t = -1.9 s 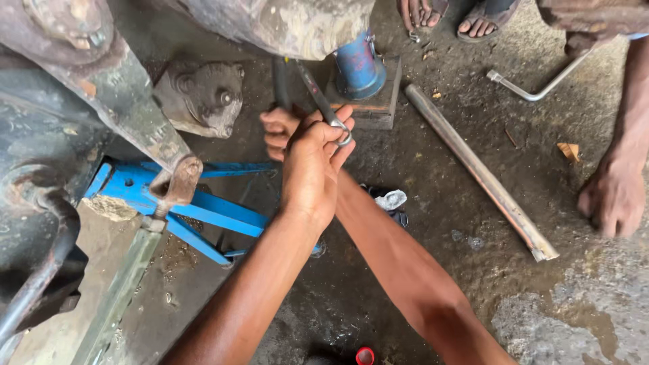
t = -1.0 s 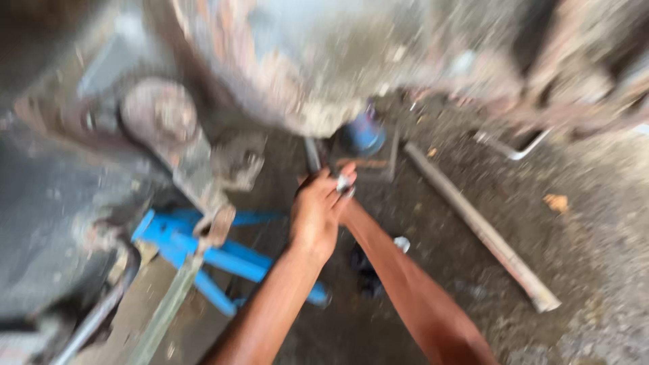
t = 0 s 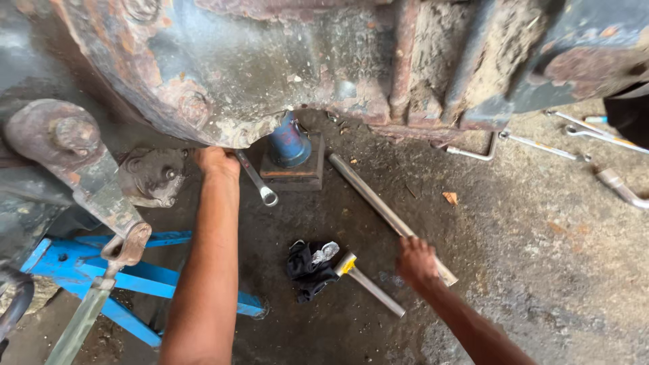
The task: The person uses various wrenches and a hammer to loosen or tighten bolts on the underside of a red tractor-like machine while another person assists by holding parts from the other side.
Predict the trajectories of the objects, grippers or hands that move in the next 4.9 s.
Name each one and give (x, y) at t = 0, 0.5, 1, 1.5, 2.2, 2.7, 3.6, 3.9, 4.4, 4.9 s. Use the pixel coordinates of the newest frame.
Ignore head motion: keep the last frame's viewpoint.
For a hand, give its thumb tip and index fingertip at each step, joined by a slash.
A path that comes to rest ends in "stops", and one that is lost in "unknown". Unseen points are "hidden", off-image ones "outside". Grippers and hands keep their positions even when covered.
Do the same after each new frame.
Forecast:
steel ring wrench: (255, 177) (256, 171) (254, 173) (247, 158) hidden hidden hidden hidden hidden (177, 203)
long steel pipe: (390, 218) (377, 239) (395, 308) outside outside outside (207, 354) (119, 286) (124, 306) outside
left hand: (208, 124)/(210, 120) (225, 124)/(230, 125) (226, 138)/(230, 133) (233, 190)/(258, 180) (306, 257)/(290, 241) (101, 313)/(53, 334) (111, 275)/(87, 321) (53, 295)/(32, 346) (78, 301)/(65, 347) (82, 301)/(63, 343)
right hand: (399, 263)/(403, 244) (388, 287)/(386, 277) outside/(447, 358) outside outside/(323, 360) outside outside/(210, 364) outside (107, 350)/(113, 357) outside

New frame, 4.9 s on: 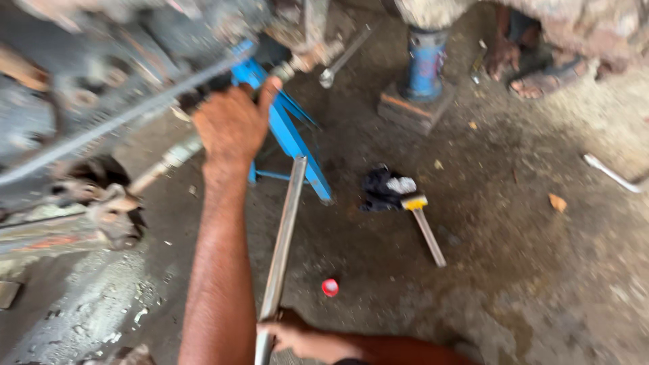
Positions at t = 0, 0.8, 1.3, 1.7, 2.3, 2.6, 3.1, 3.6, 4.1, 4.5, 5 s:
steel ring wrench: (347, 54) (347, 54) (354, 56) (351, 55) (337, 57) (335, 59) (333, 61) (339, 48) stops
hammer with yellow collar and metal handle: (426, 230) (426, 230) (420, 230) (416, 229) (362, 44) (348, 42) (342, 45) (349, 134) (337, 121) (388, 126) (346, 109)
long steel pipe: (281, 259) (332, 212) stops
left hand: (276, 82)/(245, 107) (274, 101)/(243, 114) (342, 101)/(340, 103) (336, 76)/(332, 87) (313, 75)/(330, 95) (307, 80)/(328, 86) (306, 89)/(316, 87) (283, 97)/(286, 95) (295, 100)/(299, 99) (303, 95)/(314, 92) (278, 106)/(288, 106)
right hand: (257, 320)/(260, 318) (345, 97)/(337, 111) (331, 126)/(329, 136) (415, 251)/(426, 240) (363, 87)/(367, 97) (352, 86)/(357, 96) (347, 80)/(350, 101) (347, 152)/(350, 152) (337, 152)/(343, 155) (383, 140)/(381, 151) (325, 128)/(328, 135)

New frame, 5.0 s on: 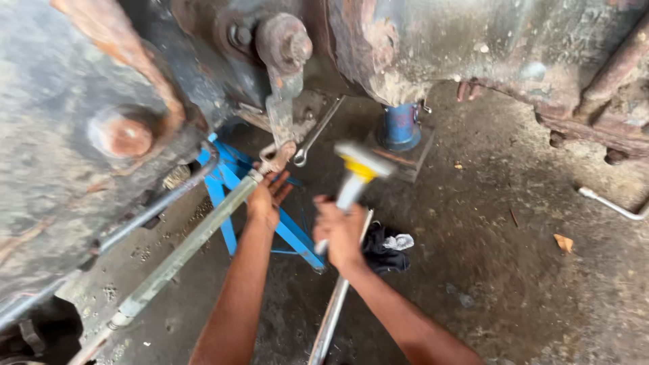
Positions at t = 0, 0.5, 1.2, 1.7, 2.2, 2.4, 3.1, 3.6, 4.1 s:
steel ring wrench: (319, 130) (329, 123) (341, 119) (312, 128) (308, 132) (310, 134) (314, 125) (307, 129) (313, 124)
hammer with yellow collar and metal handle: (345, 199) (366, 210) (438, 258) (344, 136) (348, 151) (352, 154) (363, 153) (350, 141) (340, 151)
left hand: (257, 166)/(268, 162) (321, 144)/(313, 154) (311, 134)/(314, 150) (272, 164)/(287, 158) (282, 155)/(293, 151) (286, 148)/(301, 146) (287, 152)/(307, 161) (274, 159)/(289, 159) (275, 157)/(290, 152)
right hand: (316, 197)/(320, 204) (348, 227)/(358, 234) (426, 263)/(438, 273) (339, 147)/(351, 153) (344, 158)/(351, 170) (347, 164)/(357, 161) (350, 156)/(362, 151) (339, 157)/(349, 156) (336, 159)/(347, 165)

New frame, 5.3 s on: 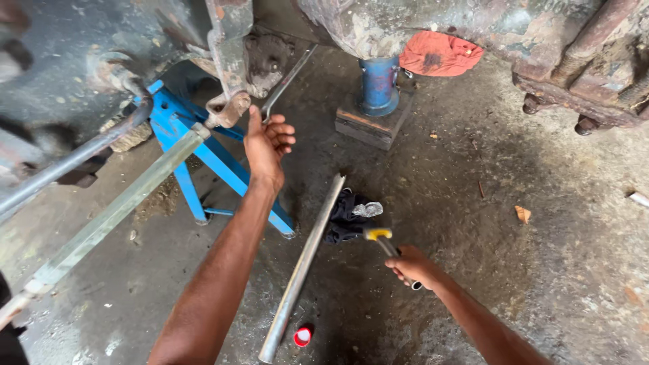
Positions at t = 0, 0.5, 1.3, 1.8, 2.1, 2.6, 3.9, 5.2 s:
steel ring wrench: (288, 80) (291, 83) (284, 80) (285, 76) (285, 76) (285, 76) (277, 87) (295, 94)
hammer with yellow collar and metal handle: (391, 252) (291, 163) (292, 151) (308, 100) (325, 82) (298, 90) (322, 193) (442, 266)
left hand: (255, 114)/(282, 122) (178, 121)/(203, 126) (240, 118)/(254, 118) (232, 131)/(250, 128) (241, 128)/(254, 126) (245, 124)/(255, 118) (287, 112)/(275, 117) (263, 84)/(208, 86)
right hand: (385, 262)/(389, 262) (298, 183)/(292, 178) (302, 184)/(301, 199) (305, 136)/(303, 154) (319, 130)/(317, 148) (303, 137)/(306, 157) (329, 194)/(335, 215) (275, 99)/(269, 117)

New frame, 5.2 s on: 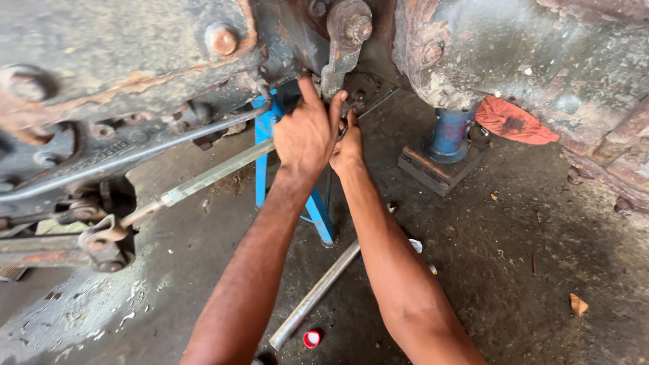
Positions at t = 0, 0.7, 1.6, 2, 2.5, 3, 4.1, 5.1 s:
steel ring wrench: (369, 109) (376, 98) (385, 93) (387, 95) stops
left hand: (347, 94)/(308, 85) (345, 83)/(318, 86) (342, 86)/(320, 87) (344, 88)/(325, 87) (344, 86)/(324, 87) (344, 90)/(324, 86) (382, 112)/(370, 124) (384, 111)/(371, 128)
right hand: (353, 112)/(343, 126) (363, 112)/(347, 122) (390, 103)/(383, 102) (387, 109)/(380, 104) (383, 109)/(364, 117) (383, 107)/(363, 116) (398, 108)/(386, 117) (394, 105)/(392, 105)

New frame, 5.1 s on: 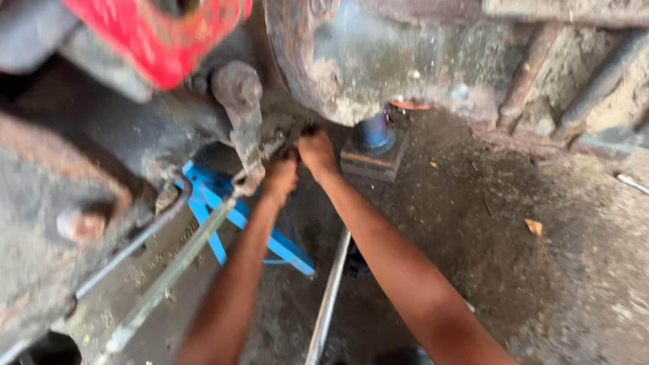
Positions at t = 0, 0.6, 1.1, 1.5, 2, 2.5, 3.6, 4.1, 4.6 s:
steel ring wrench: (294, 149) (304, 159) (306, 153) (304, 149) (306, 149) (309, 142) (310, 150) (307, 145) (301, 141)
left hand: (301, 148)/(297, 168) (302, 161)/(298, 185) (310, 153)/(307, 179) (309, 143)/(307, 160) (307, 147)/(303, 163) (306, 142)/(303, 165) (309, 147)/(308, 167) (305, 146)/(304, 170) (300, 146)/(298, 167)
right hand: (307, 137)/(305, 136) (326, 125)/(329, 116) (320, 130)/(333, 120) (319, 136)/(329, 122) (321, 125)/(332, 113) (319, 119)/(327, 109) (327, 116)/(334, 107) (320, 112)/(326, 97) (358, 184)/(363, 174)

